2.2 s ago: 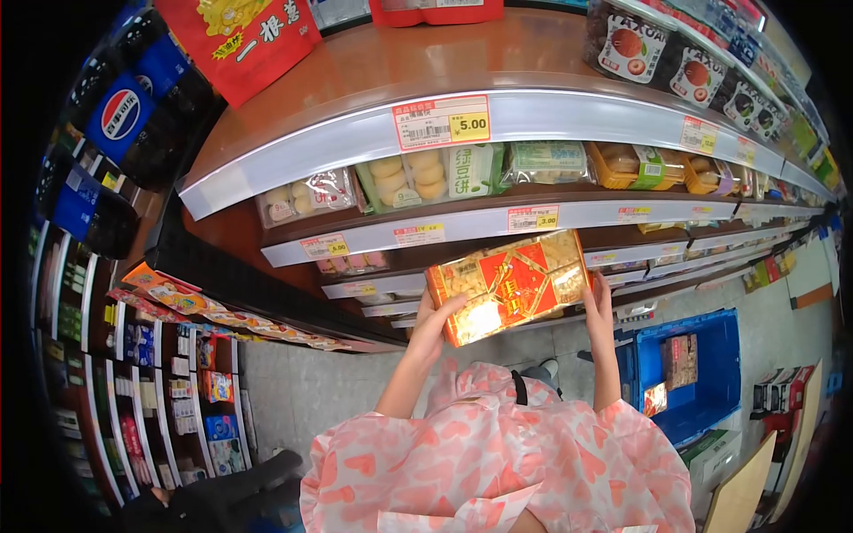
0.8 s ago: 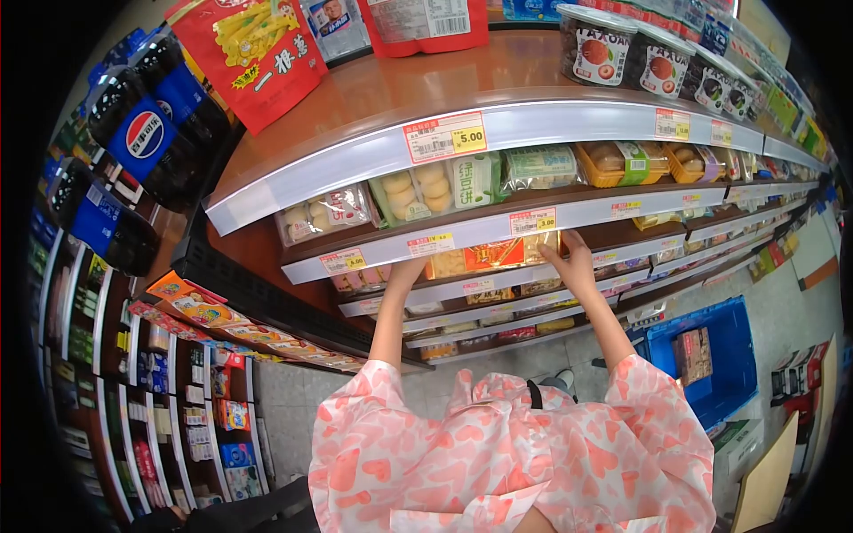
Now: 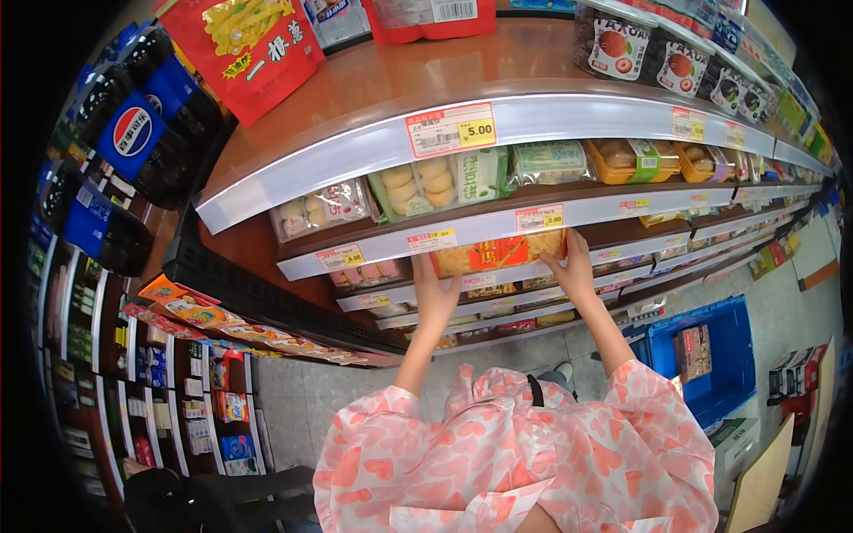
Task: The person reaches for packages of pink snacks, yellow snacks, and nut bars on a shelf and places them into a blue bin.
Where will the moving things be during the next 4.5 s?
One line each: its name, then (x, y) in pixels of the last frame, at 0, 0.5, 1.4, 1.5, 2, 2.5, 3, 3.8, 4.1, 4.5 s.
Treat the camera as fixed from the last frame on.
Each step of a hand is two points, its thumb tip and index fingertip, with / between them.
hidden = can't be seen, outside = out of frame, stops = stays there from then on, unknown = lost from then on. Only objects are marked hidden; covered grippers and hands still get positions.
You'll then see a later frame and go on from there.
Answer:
orange and gold pastry pack: (498, 251) (487, 251) hidden hidden hidden hidden hidden (536, 218) stops
left hand: (456, 268)/(427, 240) (461, 289)/(439, 257) (452, 262)/(433, 240) (456, 273)/(439, 248) (482, 307)/(478, 278) (555, 352)/(564, 336) (640, 361)/(645, 349) (685, 394)/(688, 387) (680, 391)/(682, 384) (679, 390)/(681, 384)
right hand: (545, 256)/(566, 227) (531, 249)/(547, 226) (515, 216)/(519, 203) (515, 221)/(519, 208) (519, 261)/(532, 233) (582, 342)/(586, 326) (652, 366)/(659, 354) (679, 394)/(688, 391) (675, 389)/(688, 384) (674, 394)/(683, 391)

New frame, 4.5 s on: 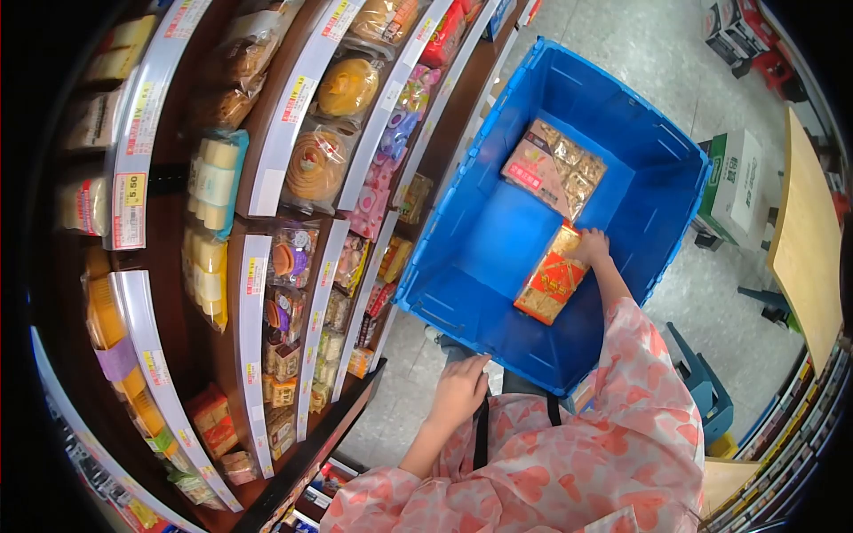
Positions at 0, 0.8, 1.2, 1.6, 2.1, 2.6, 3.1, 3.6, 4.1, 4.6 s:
orange and gold pastry pack: (554, 274) (545, 293) (496, 337) (302, 516) (251, 505) (251, 461) (235, 449) (239, 436) stops
left hand: (484, 376)/(487, 357) (462, 392)/(464, 372) (410, 424)/(409, 405) (339, 443)/(312, 420) (273, 456)/(281, 432) (255, 488)/(251, 470) (234, 476)/(230, 464) (245, 463)/(236, 458) (248, 469)/(236, 471) (253, 469)/(238, 472)
right hand: (564, 259)/(584, 231) (558, 293)/(573, 256) (526, 347)/(544, 327) (356, 518)/(342, 530) (270, 513)/(249, 502) (242, 459)/(237, 432) (237, 451)/(214, 427) (235, 434)/(223, 416) (234, 438)/(217, 417) (233, 440)/(219, 417)

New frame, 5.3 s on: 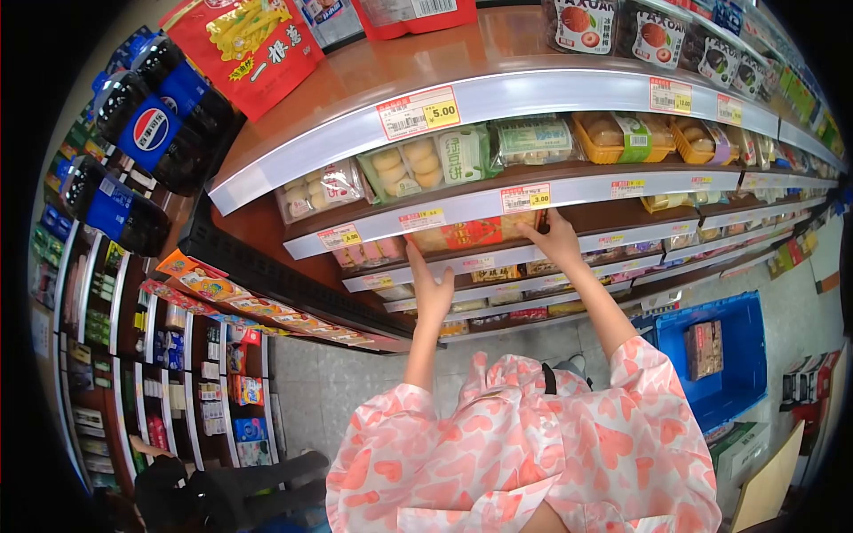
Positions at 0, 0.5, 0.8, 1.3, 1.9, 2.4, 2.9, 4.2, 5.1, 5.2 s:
pink-brown nut bar box: (704, 349) (704, 349) (704, 349) (704, 349) (704, 349) (704, 349) (704, 349) (713, 373) (669, 285) (658, 276)
left hand: (448, 268)/(410, 242) (490, 303)/(496, 289) (545, 332)/(555, 326) (576, 353)/(587, 345) (683, 370)/(688, 367) (704, 398)/(707, 396) (694, 378)/(696, 376) (703, 347)/(705, 342) (646, 276)/(638, 271) (634, 269)/(625, 261)
right hand: (520, 228)/(541, 209) (576, 285)/(587, 264) (612, 339)/(612, 335) (593, 359)/(592, 355) (680, 377)/(678, 373) (697, 396)/(697, 392) (698, 377)/(690, 384) (717, 394)/(706, 400) (702, 327)/(694, 317) (691, 322)/(683, 310)

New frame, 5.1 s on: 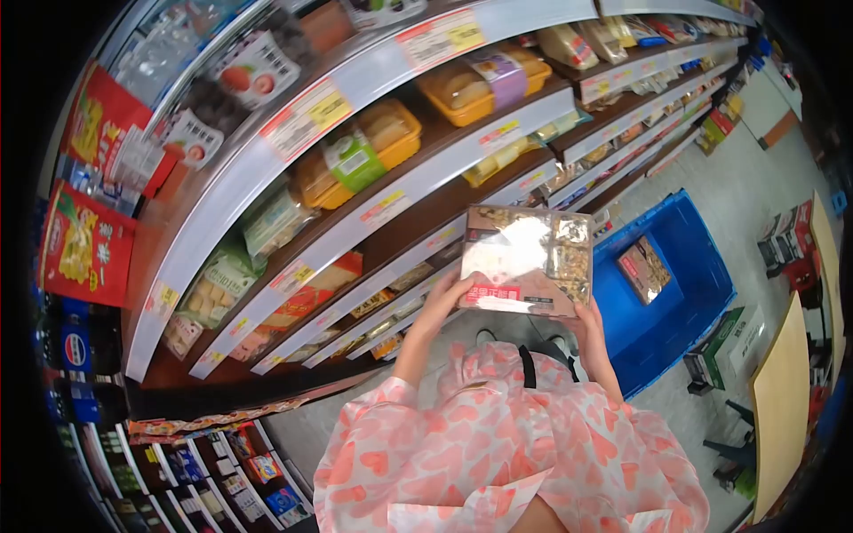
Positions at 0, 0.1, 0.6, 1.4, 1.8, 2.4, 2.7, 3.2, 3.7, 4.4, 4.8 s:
pink-brown nut bar box: (526, 260) (504, 258) (445, 237) (420, 236) (414, 236) hidden hidden hidden hidden (414, 195) (414, 195)
left hand: (471, 276)/(475, 265) (445, 281)/(447, 266) (389, 274)/(396, 263) (384, 263)/(379, 251) (403, 268)/(384, 238) (388, 236)/(379, 222) (387, 227)/(380, 216) (387, 224)/(381, 212) (509, 313)/(521, 300) (593, 312)/(600, 299) (596, 312)/(597, 302)
right hand: (576, 301)/(570, 286) (558, 300)/(552, 283) (504, 249)/(501, 239) (461, 256)/(457, 215) (457, 242)/(444, 206) (450, 232)/(431, 191) (447, 232)/(432, 188) (453, 238)/(436, 209) (575, 314)/(583, 295) (635, 330)/(649, 327) (649, 303)/(652, 310)

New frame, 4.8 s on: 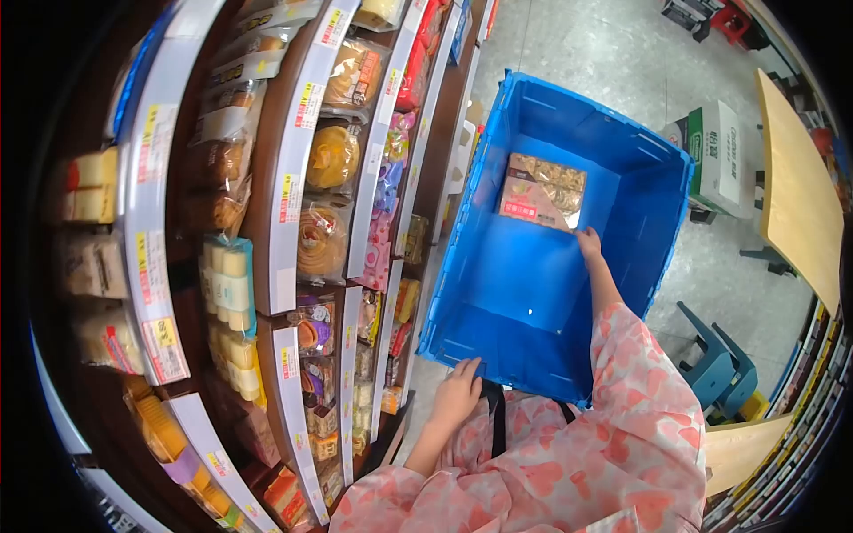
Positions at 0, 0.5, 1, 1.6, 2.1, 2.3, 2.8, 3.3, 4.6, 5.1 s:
pink-brown nut bar box: (542, 192) (541, 192) (542, 202) (548, 332) (372, 447) (331, 458) (287, 474) (277, 469) (277, 451) (277, 449)
left hand: (479, 379)/(476, 359) (482, 380)/(478, 358) (474, 396)/(469, 374) (440, 443)/(438, 425) (327, 468)/(323, 445) (303, 489)/(304, 459) (290, 494)/(284, 468) (275, 492)/(268, 474) (280, 478)/(270, 474) (280, 478)/(269, 474)
right hand: (575, 229)/(586, 226) (557, 224)/(566, 223) (550, 225)/(556, 229) (579, 350)/(587, 345) (437, 483)/(435, 460) (384, 495)/(383, 470) (315, 505)/(310, 485) (272, 484)/(263, 459) (265, 437)/(254, 421) (264, 435)/(251, 418)

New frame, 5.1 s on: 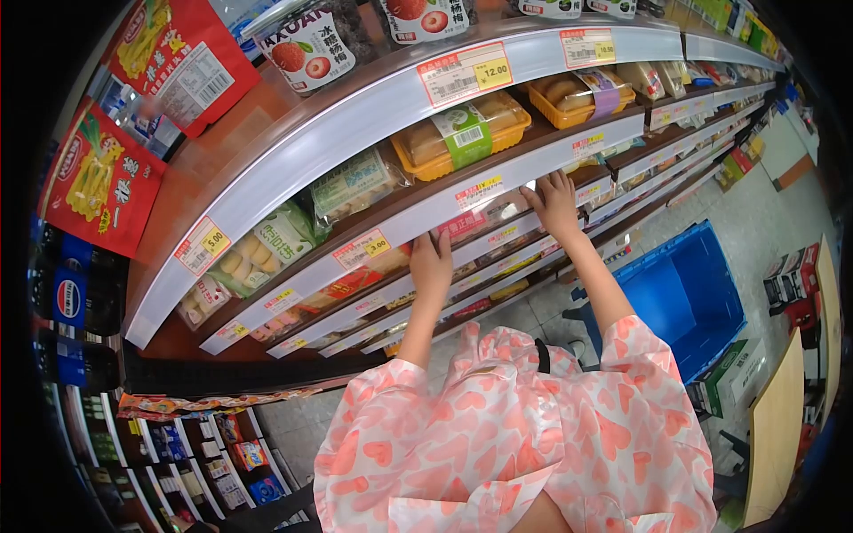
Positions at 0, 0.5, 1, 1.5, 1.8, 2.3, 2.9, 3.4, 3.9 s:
left hand: (444, 233)/(423, 220) (451, 226)/(436, 222) (451, 218)/(450, 212) (451, 221)/(435, 211) (460, 243)/(429, 216) (541, 305)/(550, 287) (613, 406)/(620, 394) (562, 455)/(565, 443) (447, 439)/(446, 425)
right hand: (524, 192)/(535, 175) (525, 192)/(536, 163) (510, 181)/(516, 161) (511, 182)/(517, 163) (531, 195)/(537, 173) (603, 340)/(597, 341) (616, 402)/(614, 395) (592, 442)/(590, 434) (515, 431)/(511, 422)

